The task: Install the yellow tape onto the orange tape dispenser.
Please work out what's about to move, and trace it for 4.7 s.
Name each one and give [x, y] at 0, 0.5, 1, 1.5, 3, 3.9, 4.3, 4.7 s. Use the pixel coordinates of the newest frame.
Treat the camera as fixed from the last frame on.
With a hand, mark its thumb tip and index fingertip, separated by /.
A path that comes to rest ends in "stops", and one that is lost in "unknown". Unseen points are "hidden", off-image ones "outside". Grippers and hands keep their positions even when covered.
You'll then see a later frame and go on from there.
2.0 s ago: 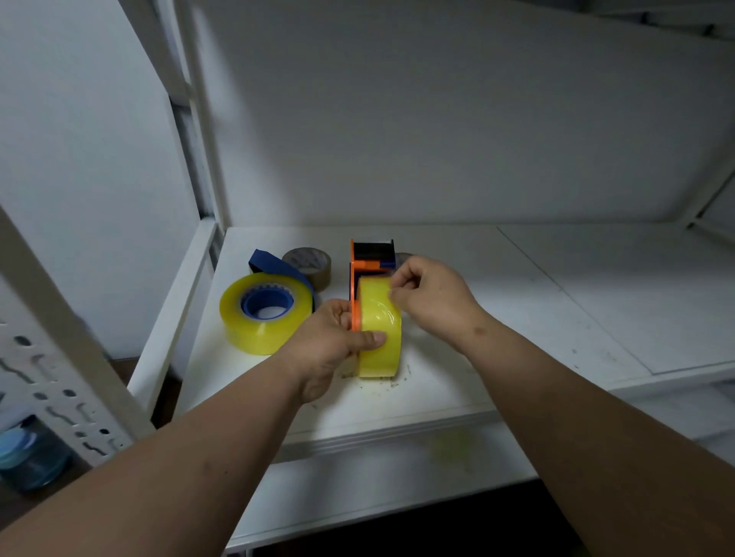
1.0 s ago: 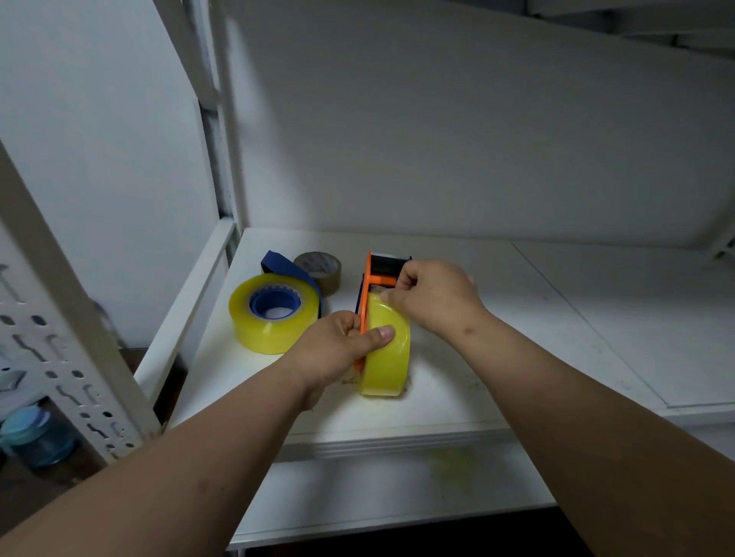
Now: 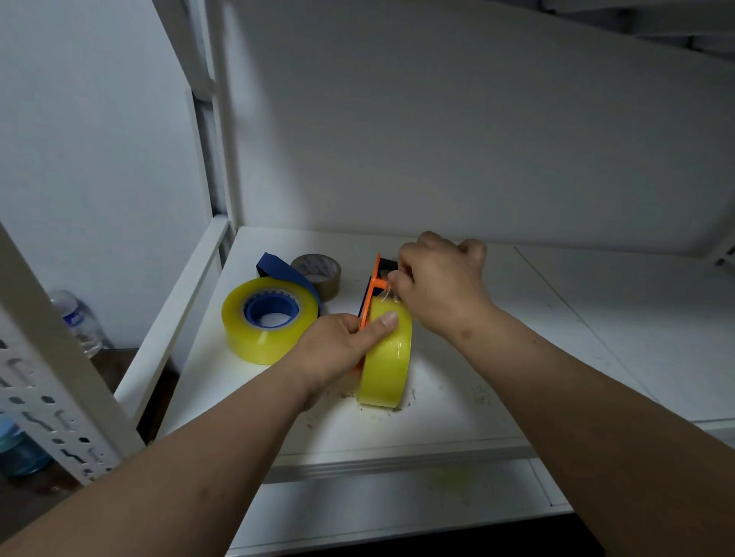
left hand: [398, 314]/[371, 349] [395, 311]/[351, 342] [400, 316]/[366, 354] [402, 313]/[377, 338] [408, 329]/[395, 344] [407, 331]/[388, 345] [405, 321]/[386, 350] [407, 336]/[384, 341]
right hand: [395, 267]/[406, 276] [388, 250]/[398, 255] [396, 258]/[403, 259] [392, 245]/[399, 248] [401, 282]/[417, 275] [405, 272]/[419, 271] [398, 266]/[416, 270] [405, 275]/[418, 274]

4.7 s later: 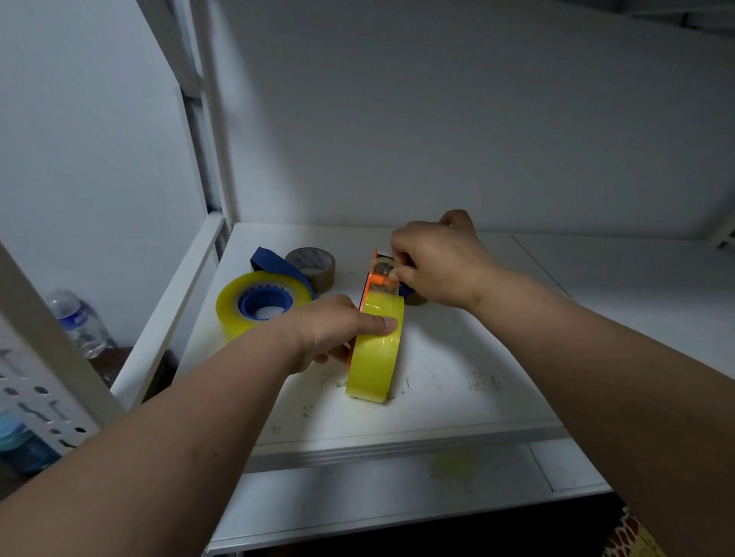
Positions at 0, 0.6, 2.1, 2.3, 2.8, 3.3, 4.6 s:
yellow tape roll: [374, 347] [374, 350] [384, 350] [379, 351] [368, 350] [367, 350] [362, 368]
orange tape dispenser: [379, 281] [383, 280] [387, 287] [382, 287] [370, 290] [372, 288] [375, 326]
left hand: [398, 323]/[376, 330] [401, 293]/[378, 324] [398, 322]/[378, 310] [385, 302]/[367, 308] [377, 326]/[373, 315] [380, 342]/[377, 315] [372, 391]/[375, 353]
right hand: [396, 264]/[408, 262] [403, 274]/[413, 269] [399, 235]/[414, 234] [398, 222]/[410, 223] [385, 188]/[394, 184] [397, 161]/[399, 166] [381, 265]/[378, 256]

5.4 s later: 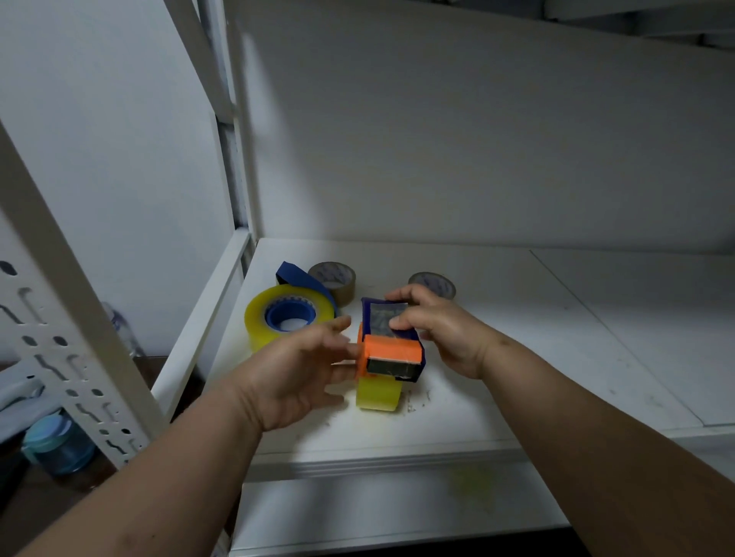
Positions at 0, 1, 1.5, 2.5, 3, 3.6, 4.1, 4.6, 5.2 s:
yellow tape roll: [379, 385] [381, 395] [382, 391] [380, 373] [392, 346] [414, 352] [398, 332] [392, 316] [388, 299]
orange tape dispenser: [388, 343] [389, 358] [389, 351] [380, 333] [377, 296] [387, 307] [402, 296] [399, 282] [390, 267]
blue dispenser with yellow tape: [289, 314] [289, 314] [289, 314] [289, 314] [289, 314] [289, 314] [289, 314] [288, 308] [302, 290]
brown tape roll: [332, 283] [332, 283] [332, 283] [332, 283] [332, 283] [332, 283] [332, 283] [332, 283] [343, 269]
left hand: [361, 354]/[364, 323] [378, 308]/[372, 322] [372, 311]/[372, 323] [360, 302]/[363, 319] [348, 276]/[375, 308] [395, 334]/[382, 325] [382, 349]/[388, 317] [338, 334]/[346, 295] [328, 313]/[330, 294]
right hand: [390, 326]/[379, 300] [387, 297]/[376, 301] [376, 322]/[366, 298] [406, 320]/[390, 292] [377, 364]/[373, 340] [397, 350]/[400, 349] [379, 356]/[389, 342] [391, 341]/[385, 319] [402, 323]/[381, 294]

